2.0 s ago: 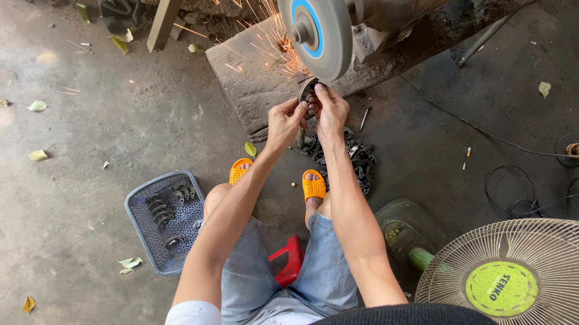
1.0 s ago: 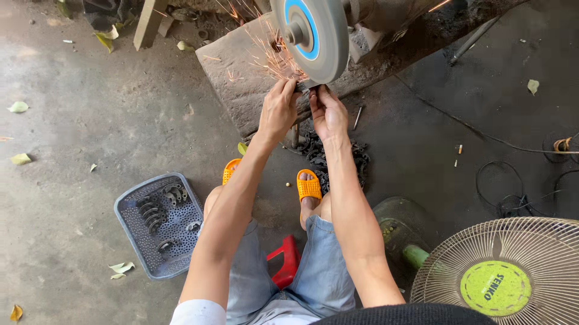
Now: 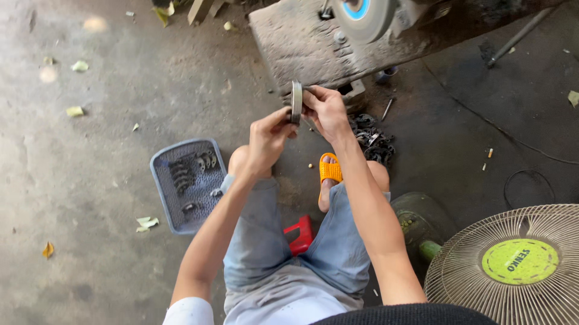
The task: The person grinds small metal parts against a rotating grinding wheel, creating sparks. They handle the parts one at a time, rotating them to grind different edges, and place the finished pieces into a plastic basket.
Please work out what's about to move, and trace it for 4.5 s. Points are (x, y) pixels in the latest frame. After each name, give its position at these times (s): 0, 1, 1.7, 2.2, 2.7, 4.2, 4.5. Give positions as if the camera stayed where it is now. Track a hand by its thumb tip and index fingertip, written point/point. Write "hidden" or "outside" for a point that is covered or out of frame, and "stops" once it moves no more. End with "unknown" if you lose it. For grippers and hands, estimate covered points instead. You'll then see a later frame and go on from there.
curved metal clutch shoe: (296, 102) (286, 159) (357, 69) (354, 49) (351, 52) (161, 136) (180, 168)
left hand: (295, 126)/(292, 108) (290, 182)/(289, 166) (343, 74)/(342, 71) (349, 51)/(348, 51) (348, 57)/(348, 54) (173, 152)/(168, 145) (192, 169)/(188, 170)
right hand: (299, 91)/(298, 95) (291, 148)/(289, 151) (364, 76)/(359, 76) (369, 49)/(365, 52) (368, 46)/(363, 50) (285, 115)/(283, 119) (280, 124)/(277, 121)

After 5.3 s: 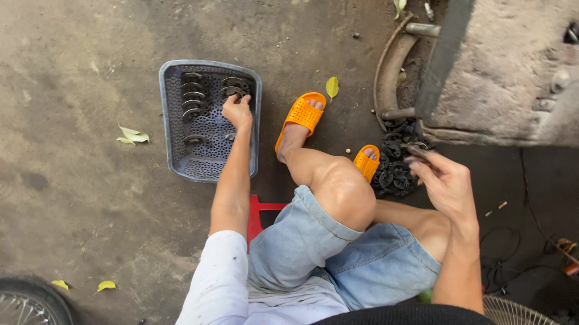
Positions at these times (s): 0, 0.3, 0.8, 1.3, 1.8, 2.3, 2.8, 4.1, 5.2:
curved metal clutch shoe: hidden hidden hidden (399, 197) (497, 203) outside outside outside outside
left hand: (248, 95)/(242, 97) (243, 101)/(236, 98) (514, 209)/(528, 211) (507, 225)/(505, 211) (520, 229)/(545, 220) outside/(568, 171) outside outside outside
right hand: (414, 164)/(410, 152) (442, 183)/(441, 176) (496, 229)/(495, 227) (395, 197)/(402, 202) (501, 217)/(498, 209) outside outside outside outside

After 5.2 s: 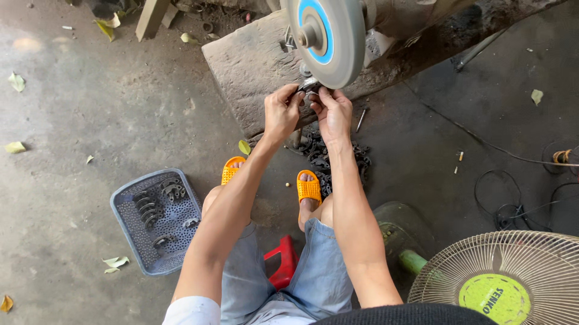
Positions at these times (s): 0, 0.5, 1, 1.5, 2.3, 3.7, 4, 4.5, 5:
curved metal clutch shoe: (309, 85) (312, 84) (305, 83) (307, 92) (298, 91) (314, 88) (302, 86) (298, 90) (300, 85)
left hand: (301, 91)/(303, 90) (306, 88)/(309, 88) (295, 90)/(299, 91) (299, 106)/(299, 103) (289, 107)/(289, 107) (308, 90)/(307, 91) (293, 96)/(292, 99) (284, 102)/(284, 104) (289, 98)/(292, 97)
right hand: (321, 87)/(321, 85) (326, 87)/(325, 84) (315, 86)/(317, 83) (318, 95)/(320, 88) (304, 92)/(306, 82) (329, 87)/(328, 85) (313, 85)/(312, 84) (306, 92)/(303, 89) (310, 84)/(307, 82)

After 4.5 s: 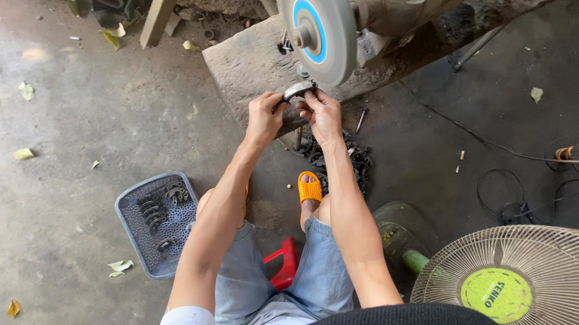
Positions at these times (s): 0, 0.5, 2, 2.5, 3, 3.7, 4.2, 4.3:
curved metal clutch shoe: (299, 89) (300, 85) (299, 91) (321, 91) (320, 89) (308, 94) (314, 97) (317, 94)
left hand: (286, 102)/(285, 103) (290, 97)/(293, 97) (287, 100)/(285, 97) (311, 96)/(310, 96) (316, 90)/(318, 92) (296, 104)/(296, 99) (301, 109)/(301, 104) (305, 102)/(307, 99)
right hand: (306, 91)/(303, 89) (310, 84)/(307, 82) (305, 95)/(304, 93) (329, 93)/(330, 94) (336, 84)/(334, 85) (314, 97)/(312, 95) (320, 100)/(319, 97) (327, 97)/(322, 96)

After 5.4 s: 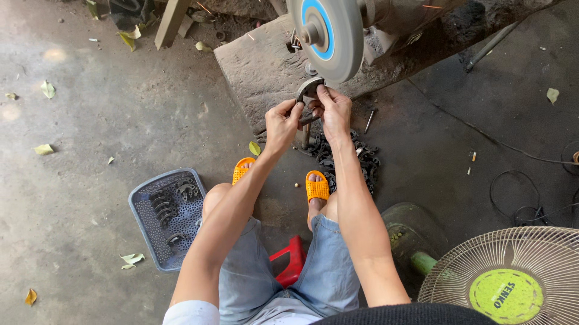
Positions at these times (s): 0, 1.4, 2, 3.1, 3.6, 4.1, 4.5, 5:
curved metal clutch shoe: (308, 87) (305, 117) (241, 213) (152, 233) (151, 228) hidden hidden hidden
left hand: (298, 104)/(302, 103) (298, 132)/(295, 128) (257, 216)/(256, 207) (173, 230)/(173, 236) (173, 222)/(172, 229) (160, 197)/(163, 198) (301, 180)/(304, 179) (345, 167)/(344, 162)
right hand: (319, 86)/(314, 87) (309, 107)/(305, 110) (253, 185)/(249, 187) (268, 175)/(271, 172) (264, 175)/(266, 173) (339, 169)/(336, 166) (372, 207)/(375, 207) (353, 201)/(351, 193)

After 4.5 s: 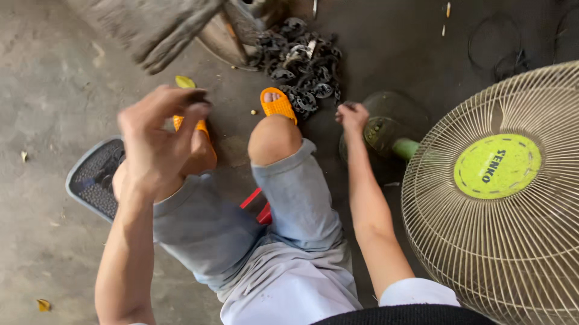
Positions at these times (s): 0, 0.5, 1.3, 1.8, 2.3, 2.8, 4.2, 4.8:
curved metal clutch shoe: hidden (323, 93) (274, 3) outside outside outside outside outside
left hand: (202, 102)/(205, 98) (277, 62)/(274, 56) (267, 29)/(265, 24) outside outside outside outside outside
right hand: (340, 105)/(343, 104) (319, 106)/(315, 97) outside outside outside outside outside outside

